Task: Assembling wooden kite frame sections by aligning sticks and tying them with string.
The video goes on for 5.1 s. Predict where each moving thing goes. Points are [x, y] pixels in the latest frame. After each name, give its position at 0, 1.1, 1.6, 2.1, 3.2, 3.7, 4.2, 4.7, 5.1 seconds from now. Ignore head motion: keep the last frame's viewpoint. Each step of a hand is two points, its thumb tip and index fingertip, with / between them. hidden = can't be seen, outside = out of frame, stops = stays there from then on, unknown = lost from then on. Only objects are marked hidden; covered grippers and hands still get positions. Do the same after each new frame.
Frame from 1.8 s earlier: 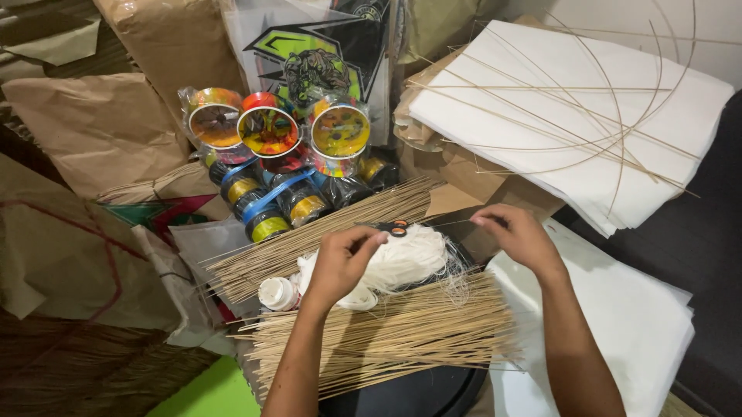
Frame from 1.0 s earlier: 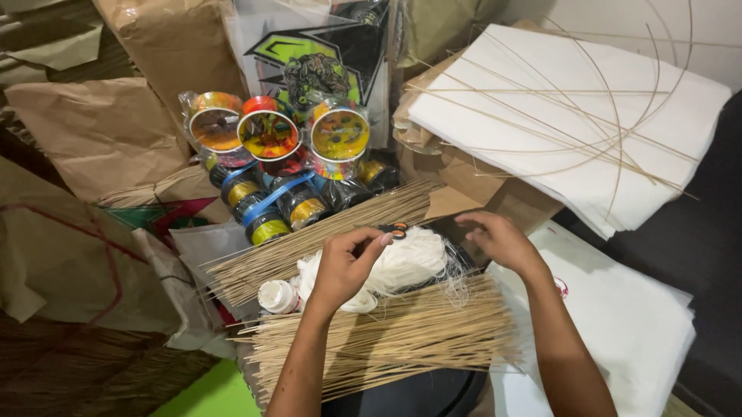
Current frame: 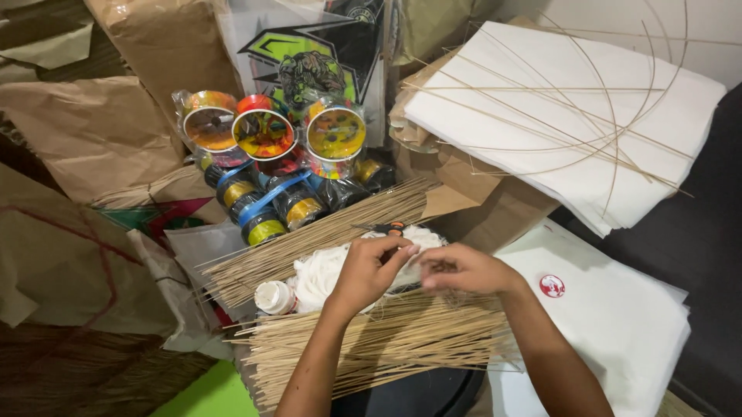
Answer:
length of thin white string: [419, 261] [399, 219] [415, 230] [402, 253] [404, 250] [404, 234] [412, 222] [407, 240] [420, 249]
left hand: [414, 250]/[419, 254] [300, 226]/[315, 222] [347, 229]/[358, 230] [395, 252]/[397, 254] [392, 258]/[394, 258] [361, 250]/[365, 251] [340, 244]/[345, 248] [377, 249]/[382, 252] [399, 251]/[402, 256]
right hand: [423, 289]/[409, 276] [487, 209]/[484, 209] [483, 233]/[481, 234] [415, 255]/[404, 254] [416, 273]/[406, 230] [445, 222]/[441, 222] [486, 201]/[482, 204] [438, 253]/[430, 227] [438, 255]/[430, 246]

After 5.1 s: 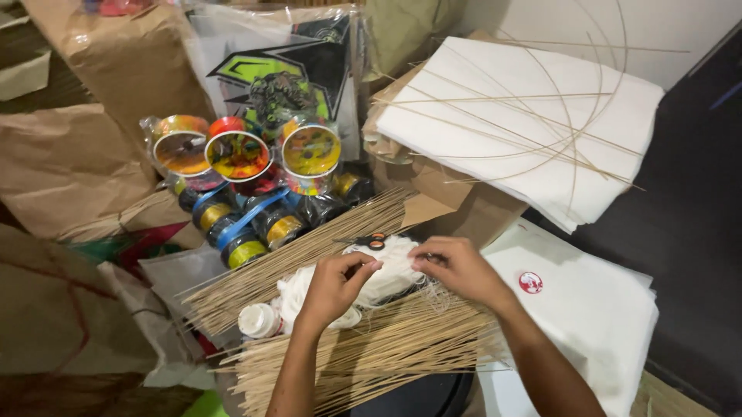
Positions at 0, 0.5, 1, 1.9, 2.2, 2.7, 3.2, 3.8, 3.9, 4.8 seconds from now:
thin bamboo stick: [507, 141] [507, 141] [503, 139] [308, 176] [301, 194] [317, 251] [333, 271] [324, 284] [329, 279] [318, 316]
length of thin white string: [398, 261] [420, 249] [443, 239] [396, 251] [372, 263] [357, 281] [343, 272] [346, 285] [348, 282] [362, 260]
left hand: [378, 265]/[381, 269] [416, 250]/[417, 255] [443, 236]/[442, 239] [390, 246]/[399, 251] [361, 253]/[369, 260] [328, 270]/[341, 269] [307, 290]/[317, 292] [343, 285]/[348, 285] [341, 287]/[338, 278] [327, 297]/[330, 300]
right hand: [416, 266]/[407, 257] [585, 177]/[588, 167] [574, 164]/[564, 171] [418, 255]/[404, 258] [390, 288]/[381, 290] [391, 291]/[382, 288] [388, 256]/[377, 245] [348, 285]/[343, 282] [350, 284]/[347, 282] [387, 246]/[381, 246]

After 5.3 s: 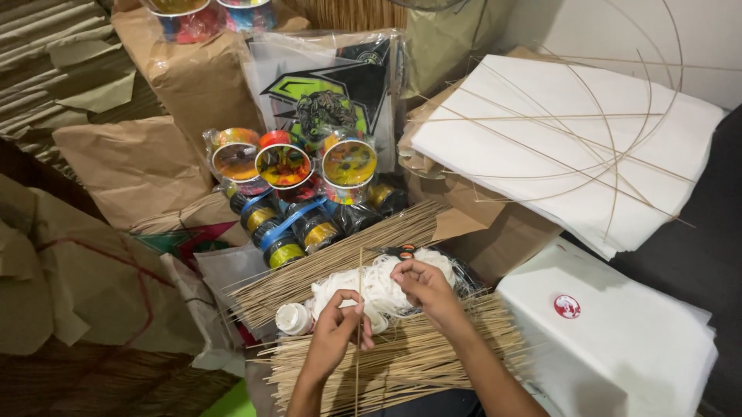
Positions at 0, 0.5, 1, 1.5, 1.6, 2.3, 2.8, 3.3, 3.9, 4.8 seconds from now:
length of thin white string: [383, 284] [379, 294] [376, 293] [378, 291] [377, 290] [372, 290] [368, 290] [369, 284] [370, 285] [387, 328]
left hand: [362, 306]/[365, 304] [372, 300]/[375, 302] [372, 297]/[375, 294] [376, 298]/[378, 296] [375, 297]/[379, 297] [373, 303]/[372, 301] [367, 306]/[370, 300] [366, 321]/[373, 313] [362, 323]/[370, 314] [325, 317]/[342, 315]
right hand: [394, 275]/[392, 279] [382, 290]/[383, 290] [379, 288]/[377, 289] [381, 286]/[379, 287] [380, 286]/[378, 286] [373, 287]/[370, 285] [369, 284]/[367, 282] [371, 272]/[371, 275] [373, 273]/[371, 275] [393, 325]/[387, 327]

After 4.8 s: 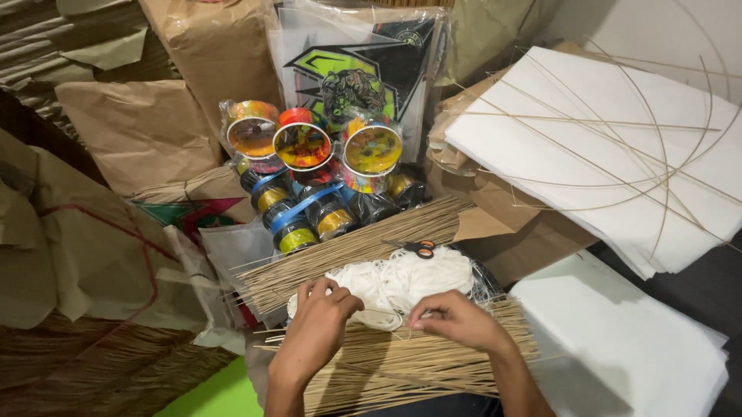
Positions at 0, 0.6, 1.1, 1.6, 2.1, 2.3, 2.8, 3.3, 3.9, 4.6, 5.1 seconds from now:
thin bamboo stick: [377, 322] [384, 275] [363, 278] [364, 282] [365, 283] [368, 289] [370, 306] [370, 328] stops
length of thin white string: [407, 328] [403, 338] [398, 372] [394, 373] [408, 345] [409, 327] [387, 267] [367, 283] [376, 288] stops
left hand: [343, 312]/[360, 310] [359, 272]/[344, 244] [360, 260]/[371, 251] [363, 266]/[376, 262] [366, 273]/[380, 270] [373, 282]/[386, 280] [376, 317]/[389, 319] [367, 308]/[377, 300] [375, 303]/[381, 301] [375, 301]/[376, 293] [377, 303]/[368, 289]
right hand: [413, 326]/[406, 326] [405, 332]/[403, 335] [400, 369]/[399, 369] [401, 372]/[398, 371] [409, 333]/[406, 335] [415, 311]/[412, 312] [388, 261]/[383, 261] [366, 275]/[361, 274] [376, 282]/[373, 281] [376, 287]/[371, 288] [374, 289]/[371, 291]

